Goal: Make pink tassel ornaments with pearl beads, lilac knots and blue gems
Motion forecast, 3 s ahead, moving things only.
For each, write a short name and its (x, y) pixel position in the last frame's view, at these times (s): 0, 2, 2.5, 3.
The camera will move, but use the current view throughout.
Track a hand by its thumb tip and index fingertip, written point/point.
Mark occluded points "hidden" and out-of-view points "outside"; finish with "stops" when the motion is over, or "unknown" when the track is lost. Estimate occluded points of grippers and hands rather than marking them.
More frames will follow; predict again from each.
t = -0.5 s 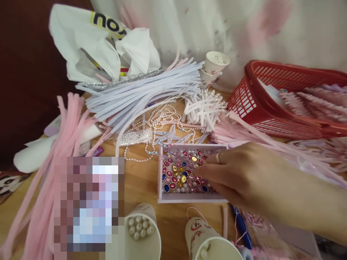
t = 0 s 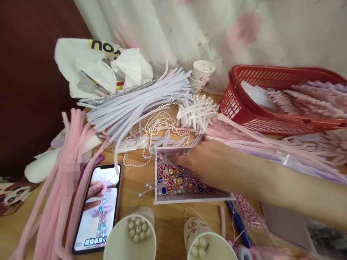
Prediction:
left hand: (125, 164)/(142, 175) (129, 190)/(156, 196) outside unknown

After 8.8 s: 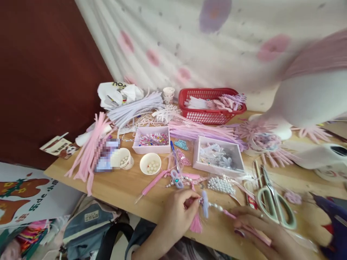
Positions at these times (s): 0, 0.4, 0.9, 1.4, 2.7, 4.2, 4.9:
pink tassel ornament with lilac knot and pearls: (205, 204) (202, 203) (205, 201) (208, 202) (188, 201) (194, 210) (189, 209)
pink tassel ornament with lilac knot and blue gem: (177, 179) (177, 179) (177, 179) (177, 179) (181, 180) (190, 184) (189, 180)
left hand: (197, 202)/(202, 205) (197, 198)/(194, 202) (201, 196)/(197, 201) (203, 196)/(199, 200) (174, 187)/(177, 184) (186, 191)/(192, 176) (185, 191)/(193, 177)

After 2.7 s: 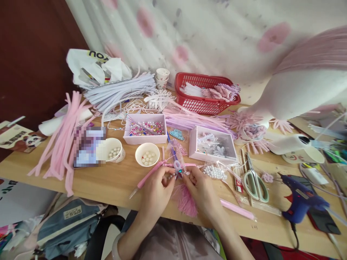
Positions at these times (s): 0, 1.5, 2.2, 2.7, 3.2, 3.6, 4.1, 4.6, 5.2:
pink tassel ornament with lilac knot and pearls: (186, 189) (197, 199) (191, 199) (191, 195) (189, 195) (190, 196) (191, 195) (202, 190) (198, 189)
pink tassel ornament with lilac knot and blue gem: (179, 170) (191, 174) (190, 170) (191, 169) (188, 172) (190, 171) (187, 174) (173, 177) (164, 174)
left hand: (171, 177)/(174, 173) (187, 181)/(194, 166) (186, 181)/(194, 167) (186, 178)/(194, 166) (183, 175)/(191, 167) (188, 176)/(192, 167) (181, 175)/(189, 166) (170, 179)/(171, 171) (192, 189)/(193, 186)
right hand: (184, 173)/(181, 174) (196, 178)/(185, 182) (190, 173)/(179, 182) (192, 172)/(182, 181) (193, 171)/(186, 185) (188, 170)/(183, 183) (192, 169)/(194, 184) (224, 185)/(216, 173) (223, 193)/(210, 187)

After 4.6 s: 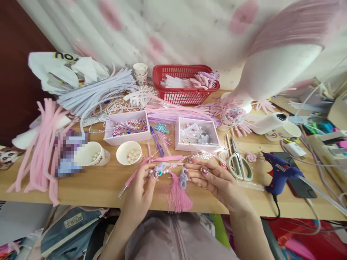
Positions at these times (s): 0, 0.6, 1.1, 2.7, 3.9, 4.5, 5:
pink tassel ornament with lilac knot and pearls: (183, 179) (185, 179) (194, 177) (180, 179) (176, 182) stops
pink tassel ornament with lilac knot and blue gem: (159, 171) (150, 169) stops
blue hot glue gun: (280, 172) (280, 172) (280, 172) (270, 208) (213, 201) (213, 202) (277, 192)
left hand: (154, 173)/(156, 166) (179, 179)/(180, 176) (191, 178)/(189, 174) (173, 174)/(171, 178) stops
right hand: (202, 171)/(195, 161) (207, 178)/(196, 175) (205, 179)/(204, 181) (263, 207)/(247, 209) (204, 208)/(210, 210) (205, 209)/(211, 212) (261, 184)/(257, 188)

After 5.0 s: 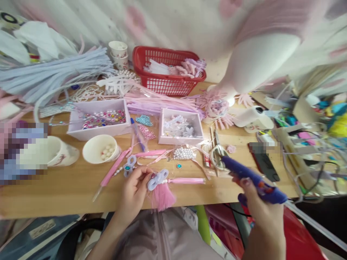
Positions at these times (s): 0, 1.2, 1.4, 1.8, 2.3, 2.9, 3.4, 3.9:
pink tassel ornament with lilac knot and pearls: (158, 180) (158, 179) (157, 179) (156, 178) (158, 180) (153, 179) (152, 178) (150, 177)
blue hot glue gun: (254, 181) (255, 159) stops
blue oval gem: (179, 166) (177, 170) (165, 181) (160, 179) (161, 182) hidden hidden (153, 175)
right hand: (240, 175)/(236, 177) (180, 169)/(179, 173) (167, 178)/(169, 180) (159, 179)/(165, 178) (159, 179)/(167, 167) (163, 186)/(156, 180) (163, 185)/(154, 181) (159, 188)/(152, 178)

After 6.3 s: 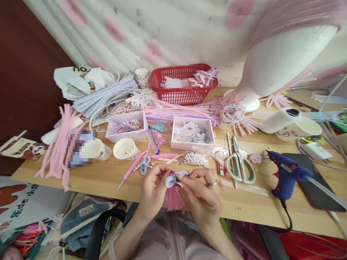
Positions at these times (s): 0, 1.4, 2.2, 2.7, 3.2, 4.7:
pink tassel ornament with lilac knot and pearls: (175, 179) (164, 162) (176, 173) (171, 177) (170, 172) (170, 175)
blue hot glue gun: (287, 173) (287, 173) (287, 173) (258, 181) (214, 193) (199, 195)
left hand: (176, 171)/(171, 173) (153, 136)/(156, 143) (172, 169)/(169, 173) (169, 169)/(167, 171) (167, 165)/(167, 167) (167, 168)/(166, 170)
right hand: (185, 180)/(178, 177) (161, 184)/(170, 150) unknown

